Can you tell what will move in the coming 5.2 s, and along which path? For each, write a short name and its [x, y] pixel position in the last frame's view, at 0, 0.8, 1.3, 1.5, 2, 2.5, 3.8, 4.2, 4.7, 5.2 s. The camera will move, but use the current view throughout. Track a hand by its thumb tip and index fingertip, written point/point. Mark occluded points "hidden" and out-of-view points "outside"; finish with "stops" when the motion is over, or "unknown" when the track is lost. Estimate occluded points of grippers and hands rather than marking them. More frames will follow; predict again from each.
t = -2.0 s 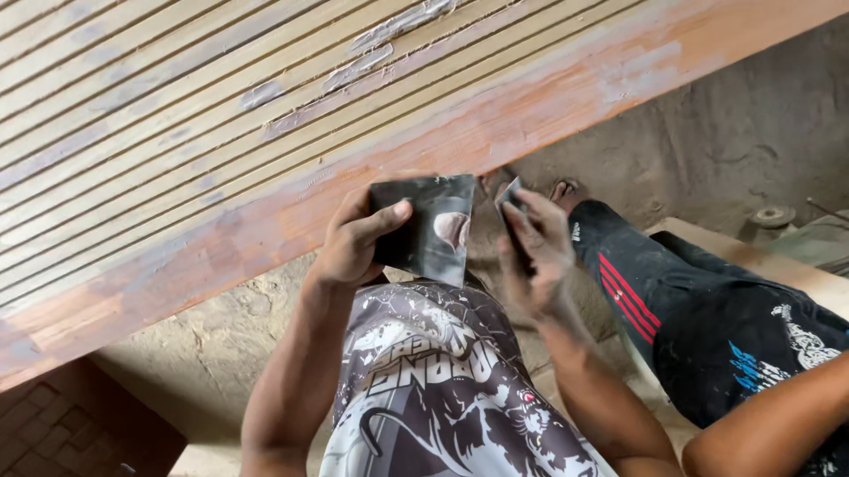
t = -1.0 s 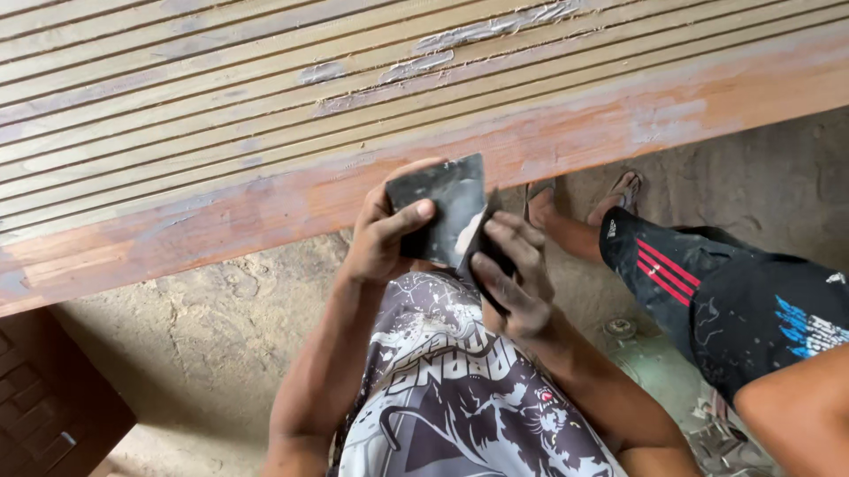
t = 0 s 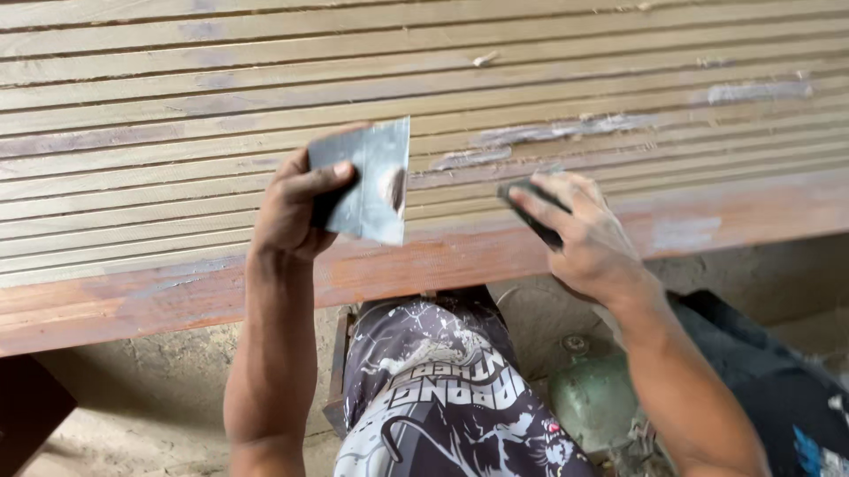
large metal putty scraper: [361, 180] [313, 200] [303, 201] [301, 198] [307, 194] [323, 192] [342, 189] [344, 193] [355, 186] [382, 186]
small dark putty scraper: [533, 212] [462, 115] [451, 113] [446, 106] [442, 118] [507, 102] [493, 97] [501, 121] [521, 116] [503, 113]
left hand: [346, 169]/[370, 136] [298, 191]/[311, 162] [287, 192]/[299, 162] [284, 190]/[295, 159] [293, 185]/[306, 155] [308, 185]/[320, 155] [329, 184]/[339, 153] [331, 184]/[340, 153] [340, 178]/[351, 147] [370, 178]/[375, 148]
right hand: [543, 230]/[512, 197] [455, 136]/[437, 98] [448, 150]/[425, 97] [435, 139]/[413, 92] [434, 134]/[417, 95] [494, 125]/[478, 84] [478, 124]/[465, 81] [491, 145]/[474, 106] [511, 140]/[497, 104] [502, 125]/[488, 87]

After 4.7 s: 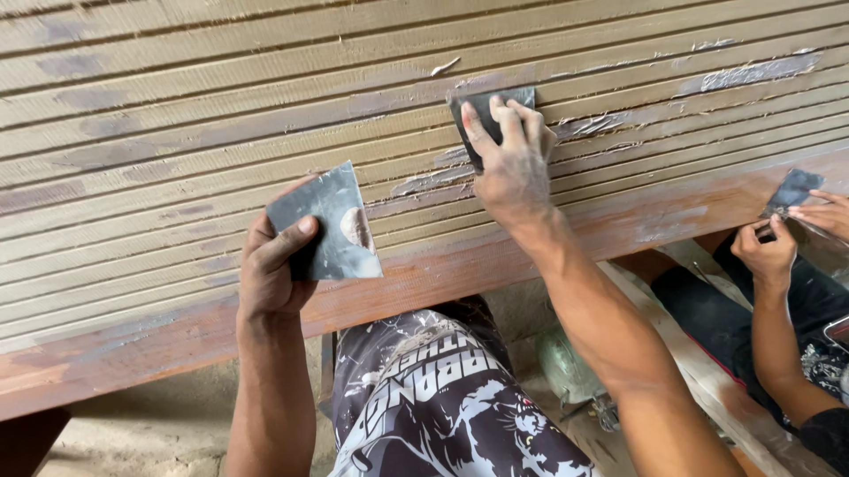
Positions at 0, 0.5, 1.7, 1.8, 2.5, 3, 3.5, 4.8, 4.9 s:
large metal putty scraper: [325, 225] [354, 220] [503, 265] [466, 247] [352, 285] [367, 282] [456, 282] [372, 364] [365, 370]
small dark putty scraper: [494, 126] [475, 132] [568, 296] [558, 297] [555, 126] [546, 122] [514, 329] [436, 403] [414, 392]
left hand: [308, 222]/[316, 183] [341, 216]/[342, 178] [501, 257]/[520, 224] [463, 237]/[476, 201] [342, 282]/[345, 248] [357, 283]/[359, 248] [446, 280]/[449, 234] [359, 371]/[359, 323] [355, 379]/[354, 331]
right hand: [485, 151]/[467, 116] [474, 144]/[457, 105] [586, 333]/[543, 317] [575, 320]/[531, 315] [539, 145]/[527, 105] [544, 136]/[533, 99] [506, 375]/[504, 363] [436, 424]/[422, 432] [418, 406]/[399, 416]

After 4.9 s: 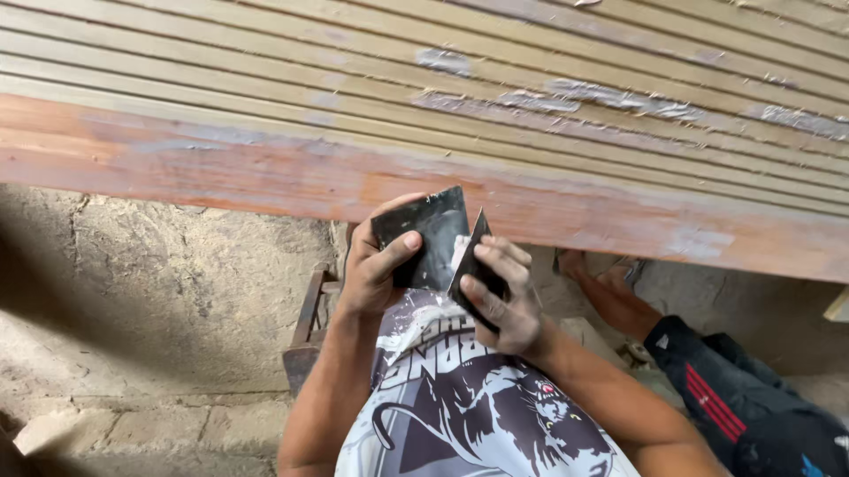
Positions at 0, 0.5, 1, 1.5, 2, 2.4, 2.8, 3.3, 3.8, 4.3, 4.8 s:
large metal putty scraper: [423, 238] [373, 237] [300, 200] [289, 211] [302, 196] [410, 257] [471, 258] [515, 214] [408, 167] [399, 161] [400, 163]
small dark putty scraper: [480, 269] [452, 269] [478, 227] [517, 136] [492, 171] [447, 311] [540, 300] [568, 264] [563, 154] [556, 144] [552, 146]
left hand: [416, 239]/[423, 199] [363, 229]/[388, 196] [290, 185]/[319, 152] [279, 196]/[308, 169] [291, 187]/[317, 159] [402, 248]/[424, 213] [465, 249]/[483, 218] [515, 192]/[528, 172] [399, 151]/[404, 127] [392, 150]/[396, 123] [391, 153]/[395, 126]
right hand: [468, 293]/[464, 280] [462, 303]/[422, 285] [491, 255]/[451, 224] [498, 164]/[494, 107] [479, 175]/[476, 140] [432, 326]/[433, 320] [523, 315]/[536, 284] [582, 300]/[556, 272] [534, 165]/[548, 125] [533, 165]/[544, 116] [529, 164]/[534, 119]

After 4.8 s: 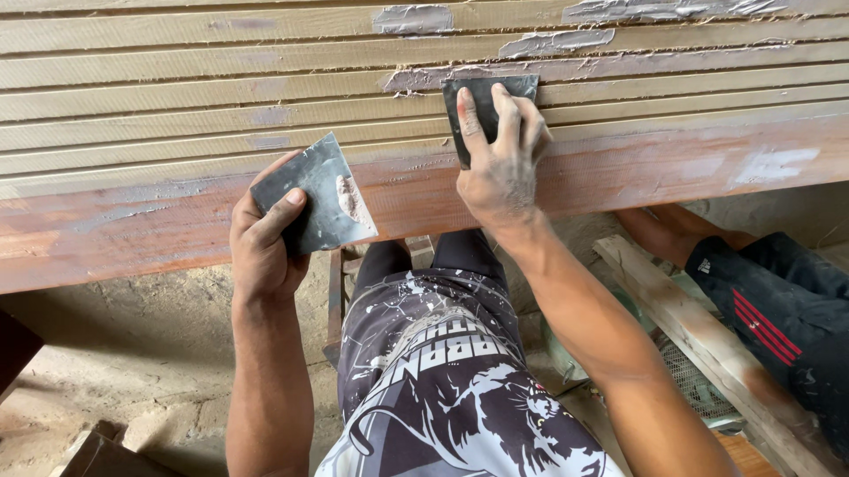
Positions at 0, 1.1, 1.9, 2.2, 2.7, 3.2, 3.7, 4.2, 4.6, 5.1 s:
large metal putty scraper: [314, 196] [329, 196] [349, 191] [393, 196] [444, 180] [354, 164] [360, 156] [363, 163] stops
small dark putty scraper: [490, 117] [506, 114] [523, 111] [515, 180] [518, 228] [521, 113] [535, 115] [564, 115] [538, 111] [512, 114]
left hand: [297, 193]/[299, 156] [314, 194]/[312, 158] [337, 188]/[337, 153] [384, 186]/[392, 154] [443, 158]/[451, 129] [344, 156]/[348, 121] [351, 149]/[355, 114] [354, 155]/[357, 123] [360, 158]/[363, 125] [359, 161]/[361, 127]
right hand: [472, 141]/[458, 95] [498, 151]/[479, 101] [512, 140]/[497, 99] [508, 205]/[492, 174] [537, 263]/[495, 244] [509, 140]/[489, 98] [516, 147]/[500, 103] [543, 131]/[535, 91] [519, 152]/[507, 92] [496, 143]/[483, 93]

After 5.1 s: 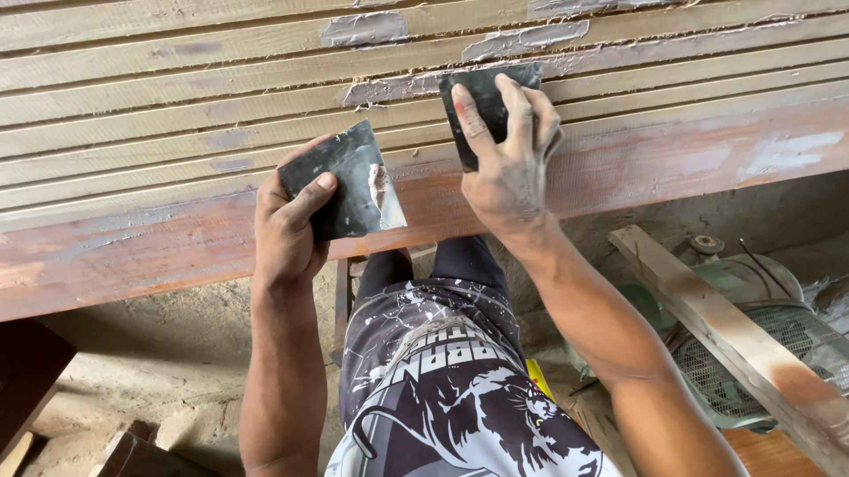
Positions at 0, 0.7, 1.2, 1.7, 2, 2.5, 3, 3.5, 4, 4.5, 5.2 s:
large metal putty scraper: [341, 183] [333, 187] [336, 183] [362, 180] [407, 187] [517, 188] [513, 206] [316, 192] [323, 190] [321, 180] [345, 170]
small dark putty scraper: [490, 113] [473, 122] [533, 123] [546, 99] [559, 134] [578, 216] [575, 219] [535, 165] [523, 123] [551, 134] [557, 113]
left hand: [331, 177]/[334, 140] [322, 183]/[323, 147] [323, 177]/[325, 142] [352, 178]/[354, 142] [400, 180]/[402, 141] [508, 188]/[507, 138] [508, 203]/[518, 163] [296, 205]/[279, 164] [304, 192]/[285, 156] [302, 182]/[285, 145] [326, 173]/[310, 137]
right hand: [478, 143]/[455, 95] [461, 164]/[437, 99] [510, 144]/[499, 104] [529, 143]/[518, 85] [554, 155]/[546, 111] [577, 259]/[563, 193] [587, 248]/[549, 215] [509, 187]/[501, 154] [512, 157]/[491, 102] [535, 157]/[521, 119] [539, 140]/[526, 97]

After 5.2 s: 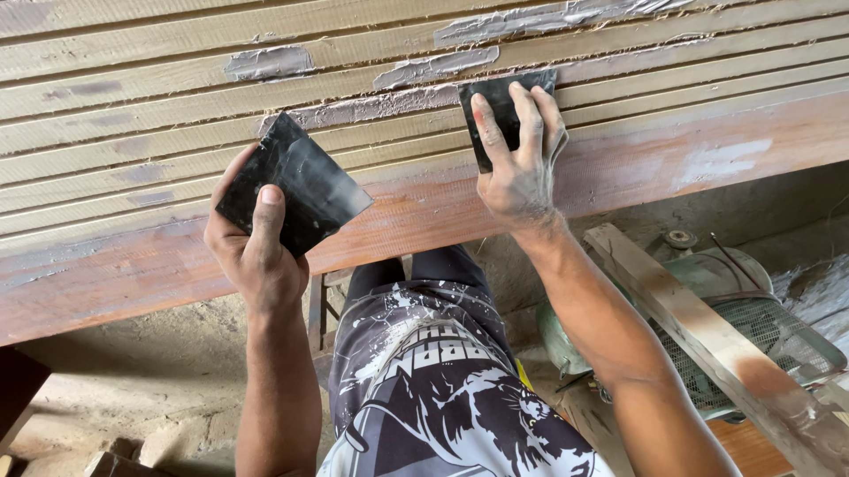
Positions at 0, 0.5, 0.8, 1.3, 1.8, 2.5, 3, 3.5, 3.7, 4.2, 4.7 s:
large metal putty scraper: [293, 186] [293, 193] [290, 188] [292, 195] [300, 190] [376, 202] [487, 221] [551, 175] [511, 100] [448, 117] [458, 110]
small dark putty scraper: [508, 117] [512, 138] [498, 125] [494, 142] [534, 112] [548, 186] [548, 229] [581, 206] [584, 192] [583, 115] [583, 113]
left hand: [271, 190]/[256, 154] [272, 193]/[257, 158] [269, 193]/[253, 156] [270, 195]/[254, 160] [280, 191]/[264, 154] [359, 200]/[359, 162] [477, 212]/[484, 169] [547, 176]/[561, 140] [503, 103]/[489, 56] [437, 117]/[413, 80] [447, 113]/[424, 75]
right hand: [494, 143]/[474, 103] [501, 160]/[481, 119] [486, 160]/[464, 106] [483, 161]/[464, 125] [515, 136]/[504, 93] [550, 207]/[549, 165] [535, 244]/[537, 228] [587, 237]/[566, 199] [581, 210]/[565, 176] [570, 146]/[566, 100] [567, 144]/[561, 103]

